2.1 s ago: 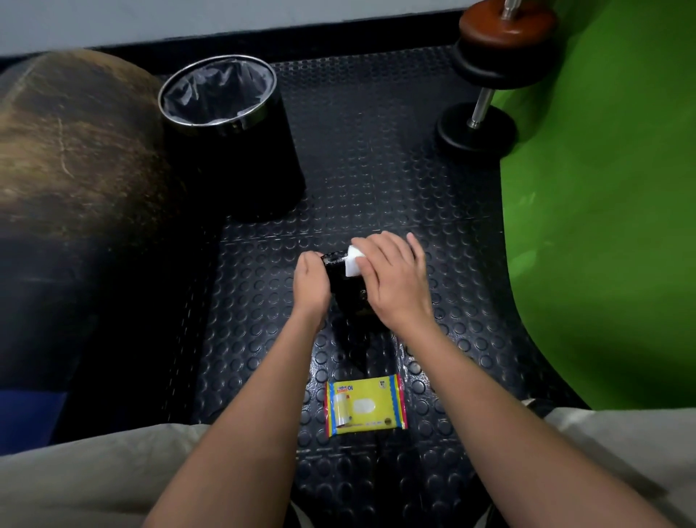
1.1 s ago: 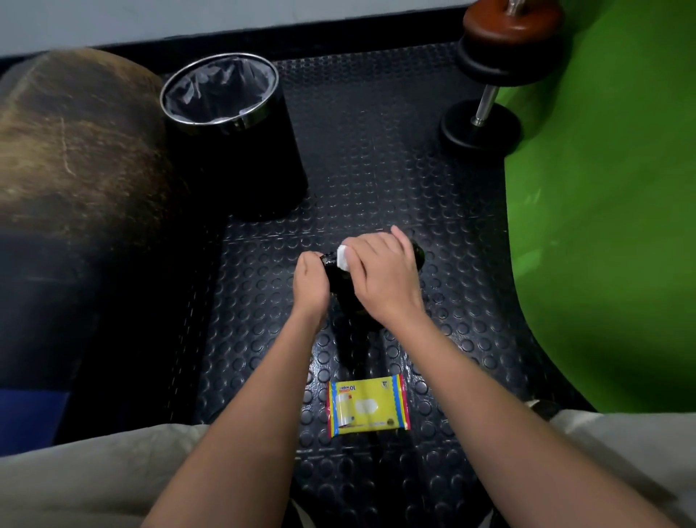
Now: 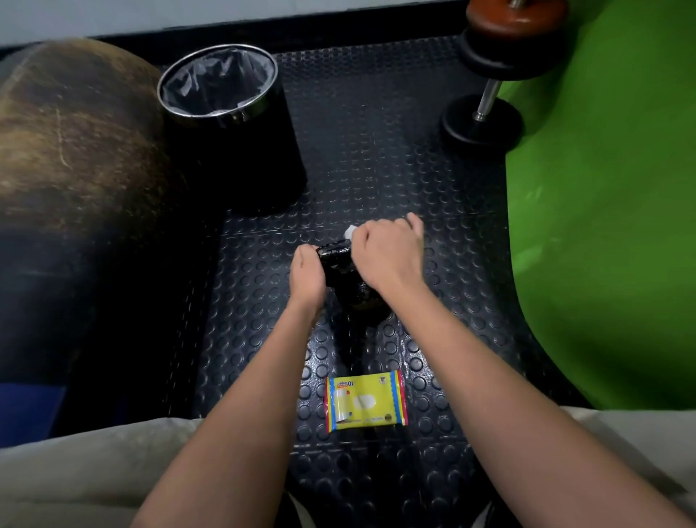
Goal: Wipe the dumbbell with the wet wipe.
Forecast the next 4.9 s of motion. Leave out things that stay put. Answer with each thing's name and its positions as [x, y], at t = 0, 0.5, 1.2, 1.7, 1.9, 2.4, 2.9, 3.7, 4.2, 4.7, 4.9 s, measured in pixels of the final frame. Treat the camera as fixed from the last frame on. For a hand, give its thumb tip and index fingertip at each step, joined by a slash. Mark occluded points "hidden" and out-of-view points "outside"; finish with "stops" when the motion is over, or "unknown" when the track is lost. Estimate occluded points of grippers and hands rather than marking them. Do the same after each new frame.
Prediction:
white wet wipe: [351, 232] [376, 241] [349, 233] [361, 248] [390, 243] [414, 237] [348, 239] [380, 245] [400, 231] [411, 229] [386, 229]
right hand: [370, 224]/[370, 245] [391, 246]/[386, 225] [369, 216]/[366, 241] [374, 241]/[364, 233] [406, 235]/[391, 232] [419, 236]/[399, 246] [365, 227]/[361, 245] [398, 239]/[387, 233] [415, 230]/[400, 247] [417, 237]/[398, 243] [406, 225]/[388, 244]

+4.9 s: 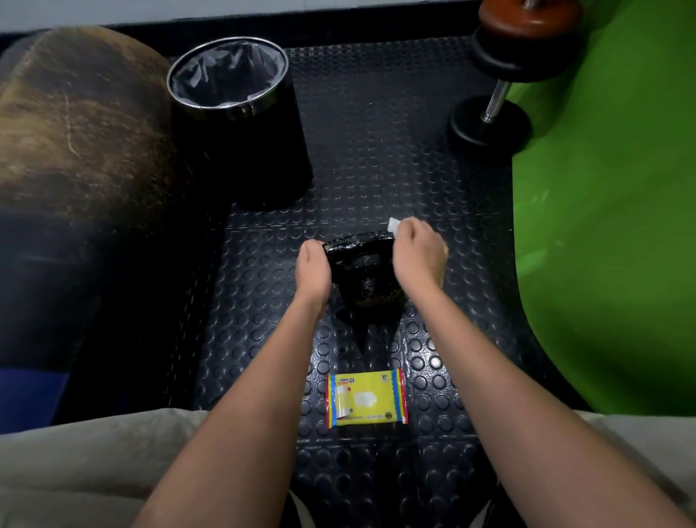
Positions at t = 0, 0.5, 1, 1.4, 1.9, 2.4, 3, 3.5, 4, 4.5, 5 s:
white wet wipe: [394, 226] [341, 248] [404, 233] [406, 227] [343, 238] [367, 238] [412, 225] [339, 244] [386, 237] [419, 238] [413, 233]
right hand: [414, 223]/[396, 242] [355, 240]/[348, 234] [421, 230]/[404, 244] [419, 227]/[405, 241] [365, 224]/[363, 247] [378, 247]/[374, 226] [425, 230]/[413, 248] [354, 234]/[351, 244] [396, 244]/[393, 226] [434, 239]/[415, 255] [428, 236]/[411, 232]

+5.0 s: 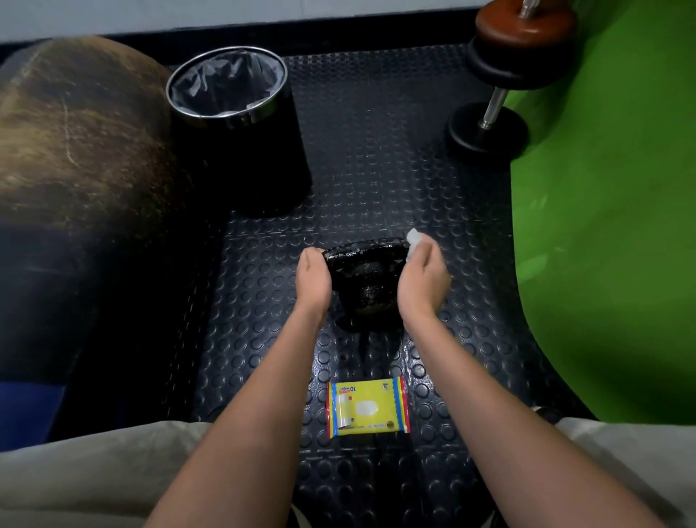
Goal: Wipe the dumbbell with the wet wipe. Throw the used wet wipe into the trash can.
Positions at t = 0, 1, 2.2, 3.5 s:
white wet wipe: [413, 241] [402, 207] outside [258, 119]
left hand: [312, 256]/[328, 258] [345, 200]/[349, 205] outside [242, 127]/[249, 131]
right hand: [428, 243]/[410, 239] [409, 191]/[401, 198] outside [257, 118]/[277, 125]

